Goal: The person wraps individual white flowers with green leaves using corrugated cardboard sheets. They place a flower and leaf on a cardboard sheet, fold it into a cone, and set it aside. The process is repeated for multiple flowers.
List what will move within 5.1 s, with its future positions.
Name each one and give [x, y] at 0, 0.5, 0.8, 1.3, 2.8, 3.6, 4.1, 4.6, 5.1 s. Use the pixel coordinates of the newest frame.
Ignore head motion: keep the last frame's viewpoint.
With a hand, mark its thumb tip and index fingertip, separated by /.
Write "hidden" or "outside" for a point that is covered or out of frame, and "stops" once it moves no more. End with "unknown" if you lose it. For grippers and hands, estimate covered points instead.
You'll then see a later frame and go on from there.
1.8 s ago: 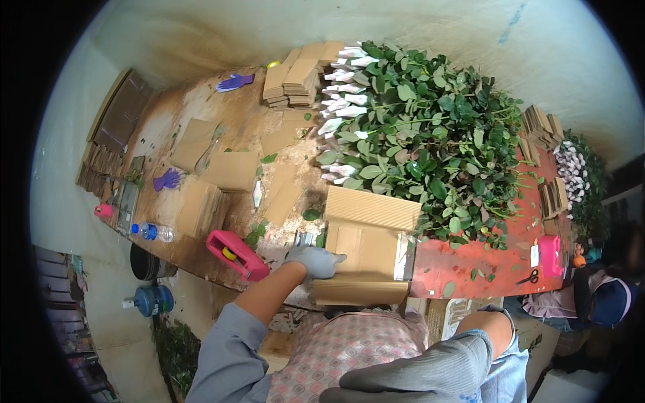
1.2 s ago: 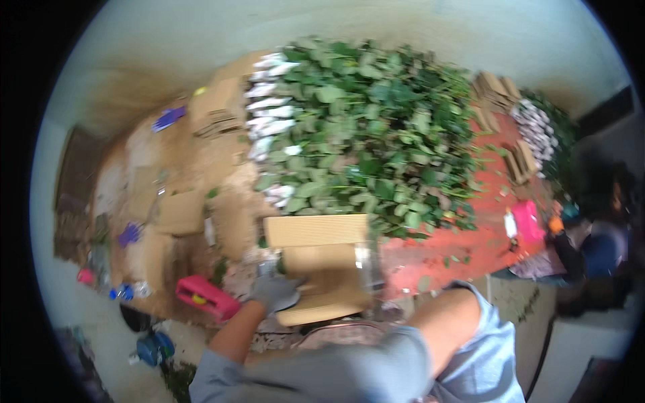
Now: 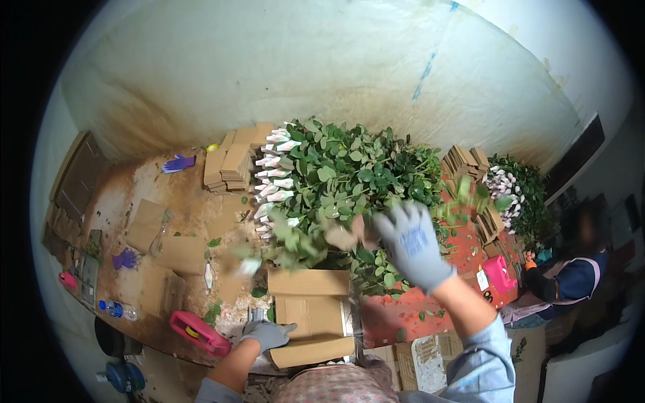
long-stemmed rose with leaves: [358, 234] [351, 321] [356, 313] [346, 321] [342, 325] [342, 325] [342, 325] [342, 325] hidden
long-stemmed rose with leaves: hidden hidden hidden hidden hidden [355, 229] [351, 227] [367, 138] [348, 322]
left hand: [287, 336]/[293, 328] [286, 339]/[292, 330] [287, 339]/[293, 330] [280, 339]/[280, 336] [303, 354]/[300, 343] [298, 352]/[298, 345] [300, 350]/[300, 339] [301, 351]/[300, 342] [305, 355]/[302, 345]
right hand: [384, 238]/[379, 224] [381, 324]/[378, 318] [316, 321]/[309, 309] [307, 340]/[299, 332] [341, 326]/[343, 317] [358, 231]/[359, 226] [355, 233]/[355, 228] [392, 166]/[386, 148] [359, 323]/[355, 317]

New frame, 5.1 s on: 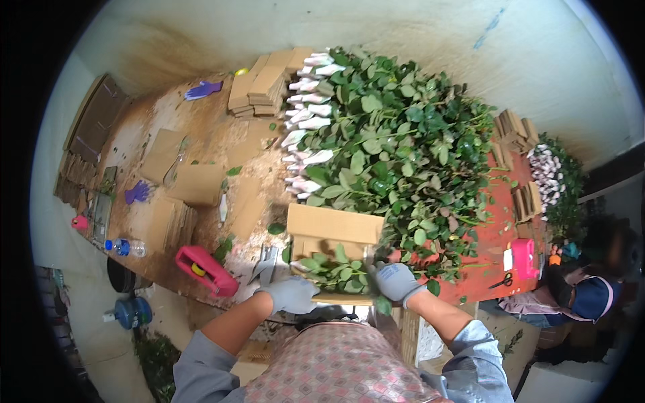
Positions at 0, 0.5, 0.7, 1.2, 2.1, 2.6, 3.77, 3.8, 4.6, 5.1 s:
long-stemmed rose with leaves: [368, 274] [376, 267] [367, 276] [370, 276] [372, 272] [382, 275] [375, 277] [375, 277] [375, 277] hidden
long-stemmed rose with leaves: hidden hidden hidden hidden hidden hidden [407, 125] [427, 108] [438, 178] [359, 273]
left hand: [315, 306]/[315, 292] [314, 310]/[315, 294] [316, 315]/[314, 296] [292, 283]/[292, 275] [316, 319]/[313, 292] [314, 315]/[315, 284] [312, 306]/[311, 285] [314, 306]/[312, 285] [317, 311]/[314, 287] [313, 311]/[306, 293]
right hand: [380, 277]/[376, 269] [323, 269]/[321, 260] [322, 278]/[316, 269] [322, 278]/[315, 268] [317, 278]/[313, 271] [333, 273]/[333, 262] [418, 149]/[417, 139] [429, 145]/[429, 131] [461, 197]/[459, 180] [368, 272]/[366, 264]

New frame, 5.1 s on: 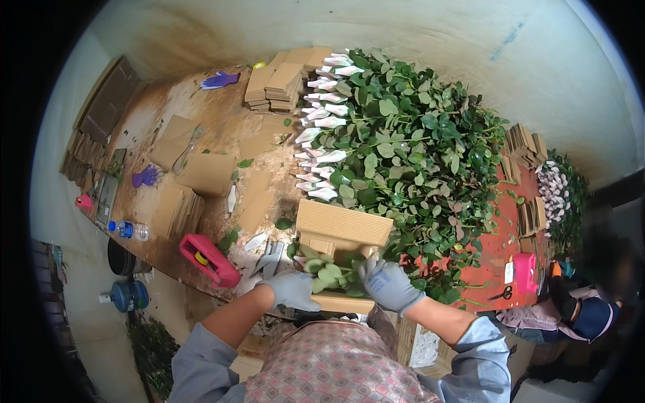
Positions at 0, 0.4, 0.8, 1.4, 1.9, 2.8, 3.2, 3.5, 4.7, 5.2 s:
long-stemmed rose with leaves: [365, 274] [376, 265] [375, 266] [381, 268] [378, 266] [388, 280] stops
long-stemmed rose with brownish leaves: hidden hidden hidden hidden hidden [394, 218] [401, 192] [518, 118] [453, 191] [474, 185]
long-stemmed rose with leaves: hidden hidden hidden hidden hidden hidden hidden hidden [446, 151] [431, 142]
left hand: [314, 308]/[309, 289] [318, 310]/[317, 285] [318, 312]/[318, 282] [289, 260]/[291, 257] [309, 285]/[315, 278] [308, 281]/[313, 272] [304, 278]/[311, 270] [306, 280]/[312, 274] [312, 283]/[319, 276] [316, 281]/[321, 274]
right hand: [373, 274]/[372, 265] [358, 278]/[354, 265] [322, 265]/[318, 255] [325, 265]/[322, 258] [321, 266]/[314, 258] [387, 232]/[387, 228] [418, 198]/[419, 196] [510, 125]/[510, 127] [462, 169]/[462, 163] [489, 196]/[492, 187]

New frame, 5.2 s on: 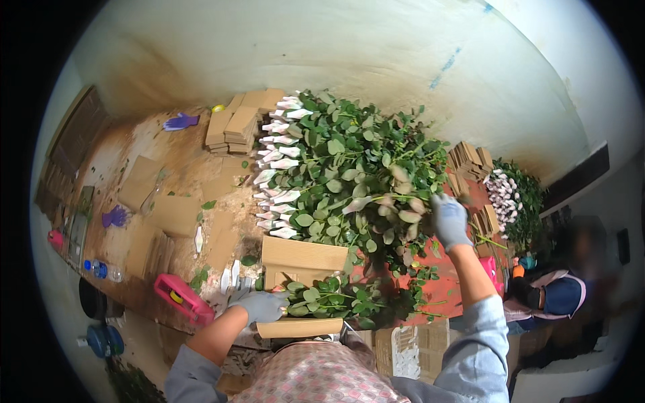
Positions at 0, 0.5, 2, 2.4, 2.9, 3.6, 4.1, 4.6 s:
long-stemmed rose with brownish leaves: [415, 206] [331, 287] [340, 296] stops
long-stemmed rose with leaves: hidden hidden hidden hidden hidden [359, 229] [357, 129] [432, 158]
left hand: [283, 312]/[287, 306] [280, 314]/[283, 308] [254, 287]/[256, 286] [264, 307]/[265, 299] [270, 309]/[281, 295] [277, 307]/[280, 294] [275, 307]/[281, 296] [280, 308]/[281, 299]
right hand: [430, 212]/[431, 204] [355, 288]/[355, 281] [289, 284]/[286, 277] [287, 293]/[283, 286] [328, 297]/[327, 285] [357, 233]/[357, 230] [351, 118]/[343, 101] [384, 159]/[377, 139]

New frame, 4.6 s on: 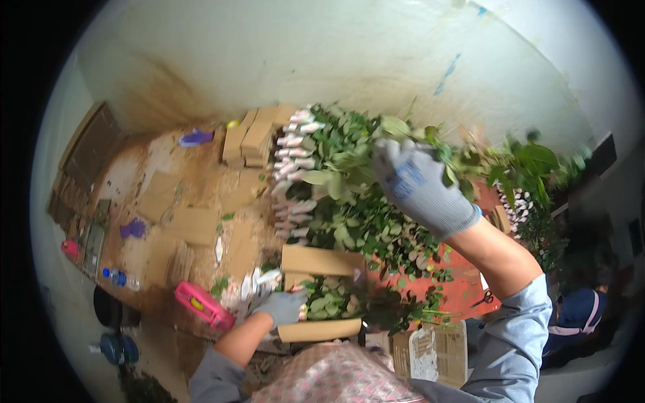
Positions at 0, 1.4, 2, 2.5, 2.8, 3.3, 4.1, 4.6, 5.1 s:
long-stemmed rose with leaves: [443, 161] [365, 290] [358, 294] [364, 289] [366, 285] [371, 284] [375, 282] [368, 292] [360, 294]
left hand: [302, 312]/[303, 302] [296, 303]/[302, 295] [277, 286]/[280, 282] [242, 329]/[240, 331] [239, 382]/[237, 382] [306, 309]/[311, 300] [303, 312]/[306, 307] [278, 306]/[283, 304] [301, 312]/[304, 301]
right hand: [399, 164]/[392, 146] [306, 287]/[306, 280] [306, 285]/[301, 276] [310, 287]/[306, 277] [303, 290]/[305, 281] [307, 287]/[305, 281] [315, 286]/[311, 276] [306, 288]/[305, 281] [303, 289]/[303, 282]

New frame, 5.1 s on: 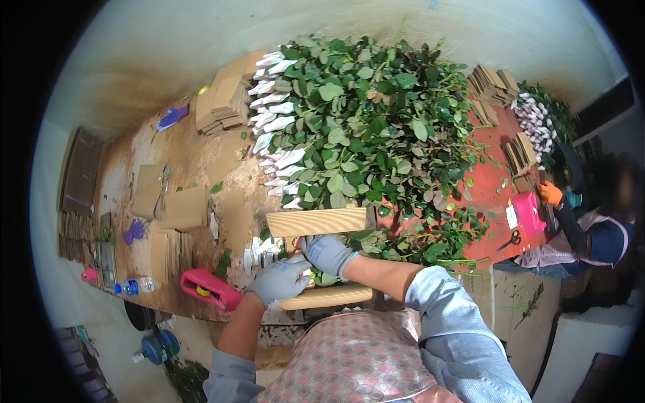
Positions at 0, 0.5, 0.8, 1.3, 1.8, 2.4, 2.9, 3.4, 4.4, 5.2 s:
long-stemmed rose with leaves: [373, 245] [386, 240] [386, 240] [386, 240] [386, 240] [386, 240] [386, 240] hidden hidden hidden
large corrugated cardboard sheet: hidden hidden hidden hidden hidden [478, 303] [471, 326] [512, 126] [321, 153] [348, 197]
left hand: [307, 281]/[310, 265] [295, 269]/[300, 249] [295, 263]/[301, 242] [294, 266]/[297, 246] [392, 368]/[394, 365] [417, 357]/[422, 338] [431, 348]/[428, 330] [269, 322]/[274, 294] [289, 277]/[284, 275] [302, 278]/[293, 278]
right hand: [308, 251]/[307, 243] [364, 259]/[365, 249] [367, 253]/[368, 242] [414, 303]/[416, 296] [414, 262]/[412, 260] [452, 338]/[455, 335] [514, 340]/[542, 304] [458, 297]/[450, 284] [355, 237]/[352, 222] [360, 249]/[361, 240]

